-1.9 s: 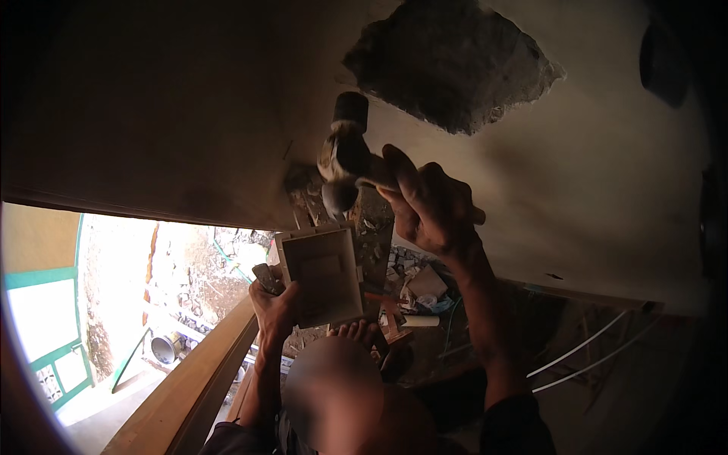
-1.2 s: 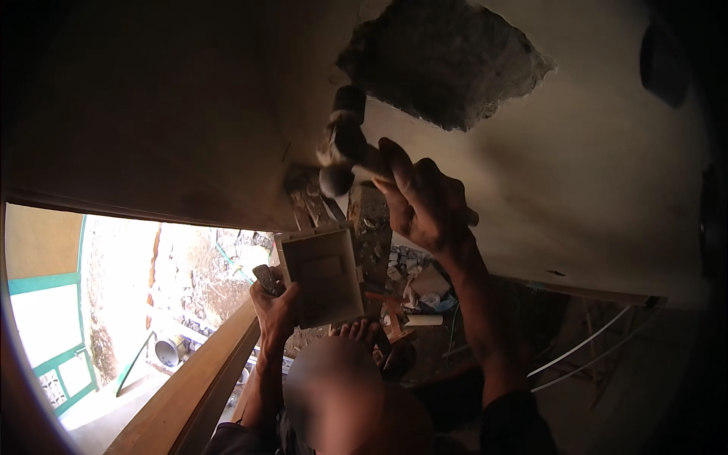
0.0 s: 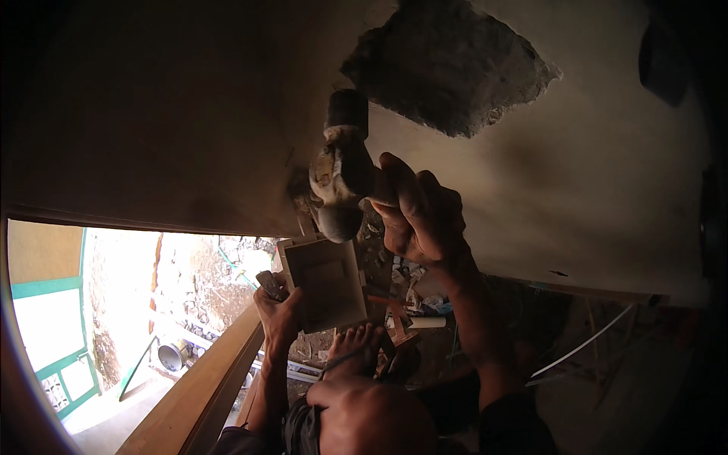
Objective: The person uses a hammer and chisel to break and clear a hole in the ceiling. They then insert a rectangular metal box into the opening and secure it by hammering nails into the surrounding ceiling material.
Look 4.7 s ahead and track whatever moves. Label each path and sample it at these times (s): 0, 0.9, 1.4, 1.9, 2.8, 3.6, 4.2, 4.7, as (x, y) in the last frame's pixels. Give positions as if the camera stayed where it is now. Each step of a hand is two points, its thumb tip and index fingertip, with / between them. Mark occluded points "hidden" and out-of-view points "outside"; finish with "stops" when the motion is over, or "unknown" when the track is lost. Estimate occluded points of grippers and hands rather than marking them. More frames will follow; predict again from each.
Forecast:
ball-peen hammer with wooden handle: (353, 174) (372, 118) (365, 170) (368, 102) (429, 173) (450, 127) (393, 182) (418, 127)
right hand: (390, 179)/(396, 142) (391, 169)/(401, 136) (388, 179)/(400, 145) (389, 147)/(397, 123) (436, 192)/(450, 190) (445, 167)/(457, 168) (405, 193)/(430, 189) (422, 169)/(438, 175)

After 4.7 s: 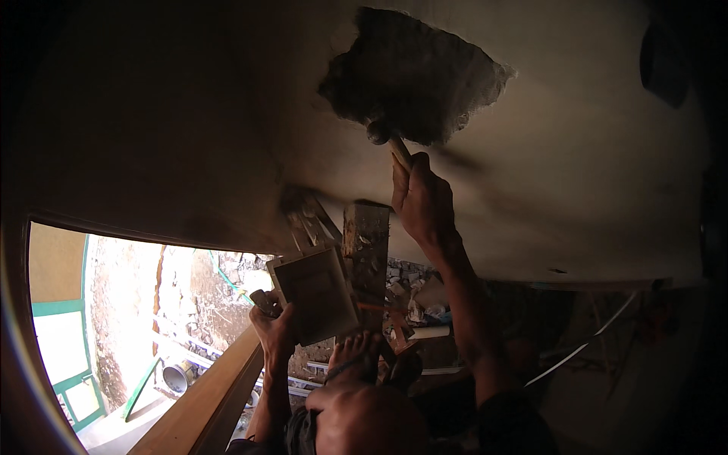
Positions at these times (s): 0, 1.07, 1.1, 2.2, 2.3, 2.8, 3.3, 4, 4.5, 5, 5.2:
ball-peen hammer with wooden handle: (386, 133) (378, 156) (370, 179) (332, 140) (315, 206) (362, 129) (335, 182) (400, 182) (465, 263) (475, 264) (470, 251)
rectangular metal box: (315, 295) (317, 296) (316, 296) (314, 296) (316, 296) (314, 293) (314, 296) (311, 293) (371, 243) (375, 265) (375, 265)
steel chisel: (264, 303) (267, 303) (266, 303) (265, 304) (266, 301) (265, 303) (265, 303) (260, 295) (316, 229) (313, 209) (346, 175)
left hand: (291, 302)/(285, 300) (294, 303)/(287, 300) (293, 303)/(287, 300) (293, 305)/(288, 303) (292, 305)/(286, 303) (293, 305)/(287, 306) (293, 302)/(289, 303) (287, 295)/(282, 300) (349, 239)/(339, 239) (327, 221)/(330, 213) (352, 174)/(365, 173)
right hand: (393, 173)/(411, 177) (392, 188)/(408, 189) (391, 193)/(408, 193) (355, 183)/(379, 177) (348, 198)/(372, 189) (380, 169)/(399, 174) (366, 191)/(385, 184) (405, 216)/(415, 218) (449, 300)/(446, 294) (458, 296)/(450, 295) (451, 282)/(447, 279)

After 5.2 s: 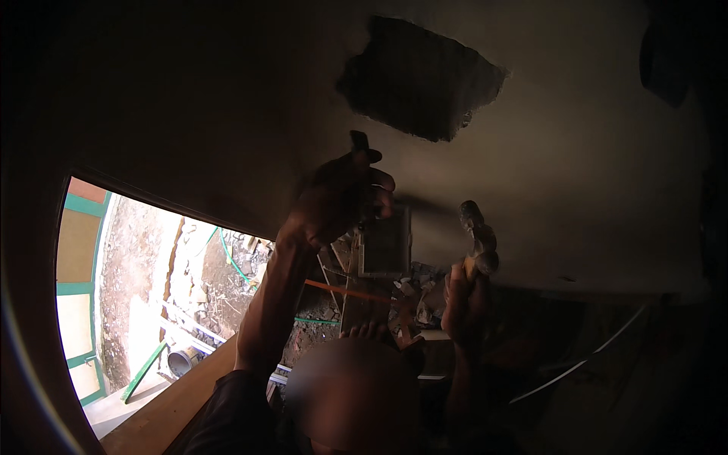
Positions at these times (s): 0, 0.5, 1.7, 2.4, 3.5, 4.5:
ball-peen hammer with wooden handle: (479, 242) (444, 233) (420, 226) (445, 254) (422, 226) (467, 245)
steel chisel: (363, 159) (405, 169) (411, 153) (418, 169) (408, 167) (412, 167)
left hand: (368, 158)/(380, 160) (403, 130)/(409, 144) (402, 132)/(407, 145) (422, 149)/(425, 153) (409, 144)/(418, 155) (413, 152)/(428, 163)
right hand: (459, 271)/(455, 269) (441, 265)/(450, 249) (421, 265)/(439, 257) (434, 283)/(443, 256) (435, 249)/(440, 249) (453, 268)/(457, 261)

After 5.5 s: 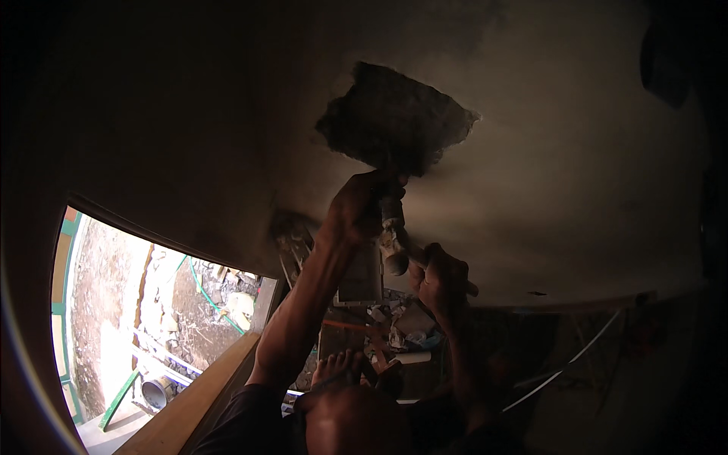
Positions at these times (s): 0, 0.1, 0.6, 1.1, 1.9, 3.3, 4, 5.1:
ball-peen hammer with wooden handle: (397, 239) (391, 257) (403, 228) (404, 285) (424, 255) (362, 255) (407, 232) (374, 240)
steel chisel: (389, 177) (384, 182) (384, 177) (393, 182) (367, 182) (351, 168) (349, 179) (335, 162)
left hand: (387, 168)/(397, 179) (383, 169)/(393, 180) (387, 165)/(398, 168) (402, 167)/(411, 173) (359, 174)/(376, 181) (354, 154)/(368, 161) (347, 168)/(359, 171) (333, 140)/(338, 145)
right hand: (410, 275)/(423, 269) (406, 286)/(419, 279) (422, 254)/(428, 253) (410, 294)/(424, 279) (425, 278)/(426, 274) (382, 267)/(397, 263) (403, 255)/(408, 256) (384, 265)/(395, 260)

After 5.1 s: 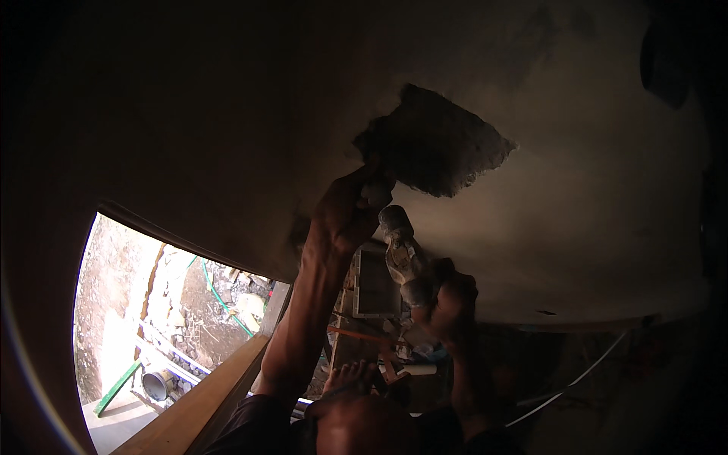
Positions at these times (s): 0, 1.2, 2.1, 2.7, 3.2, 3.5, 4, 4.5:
ball-peen hammer with wooden handle: (406, 260) (380, 329) (390, 233) (419, 297) (403, 289) (431, 250) (412, 278) (369, 288)
steel chisel: (373, 182) (375, 182) (355, 184) (394, 180) (388, 178) (385, 197) (351, 194) (341, 189)
left hand: (372, 160)/(377, 166) (372, 160)/(381, 168) (364, 168)/(373, 175) (382, 165)/(398, 174) (378, 170)/(389, 170) (381, 187)/(389, 189) (355, 193)/(362, 195) (338, 183)/(351, 192)
right hand: (414, 285)/(425, 281) (392, 280)/(405, 269) (408, 258)/(417, 260) (413, 313)/(426, 298) (407, 268)/(420, 272) (423, 271)/(428, 271) (418, 300)/(418, 297) (383, 307)/(395, 294)

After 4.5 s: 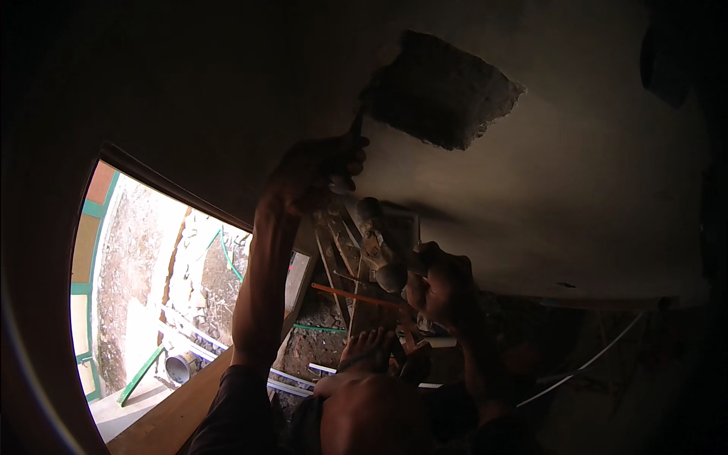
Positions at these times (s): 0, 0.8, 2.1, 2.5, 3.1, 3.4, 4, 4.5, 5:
ball-peen hammer with wooden handle: (383, 249) (362, 251) (327, 269) (370, 255) (446, 223) (455, 309) (396, 241) (385, 247) (400, 192)
steel chisel: (349, 146) (349, 146) (341, 146) (362, 146) (381, 149) (387, 139) (379, 152) (376, 153) (375, 139)
left hand: (346, 140)/(360, 149) (347, 138)/(362, 148) (341, 131)/(353, 143) (365, 137)/(378, 144) (376, 126)/(383, 130) (385, 122)/(381, 126) (375, 128)/(378, 133) (378, 131)/(383, 138) (383, 132)/(395, 130)
right hand: (399, 270)/(411, 255) (392, 266)/(398, 253) (367, 263)/(384, 251) (402, 258)/(413, 251) (427, 255)/(430, 249) (422, 269)/(430, 262) (399, 257)/(412, 255) (391, 263)/(405, 247) (407, 233)/(414, 227)

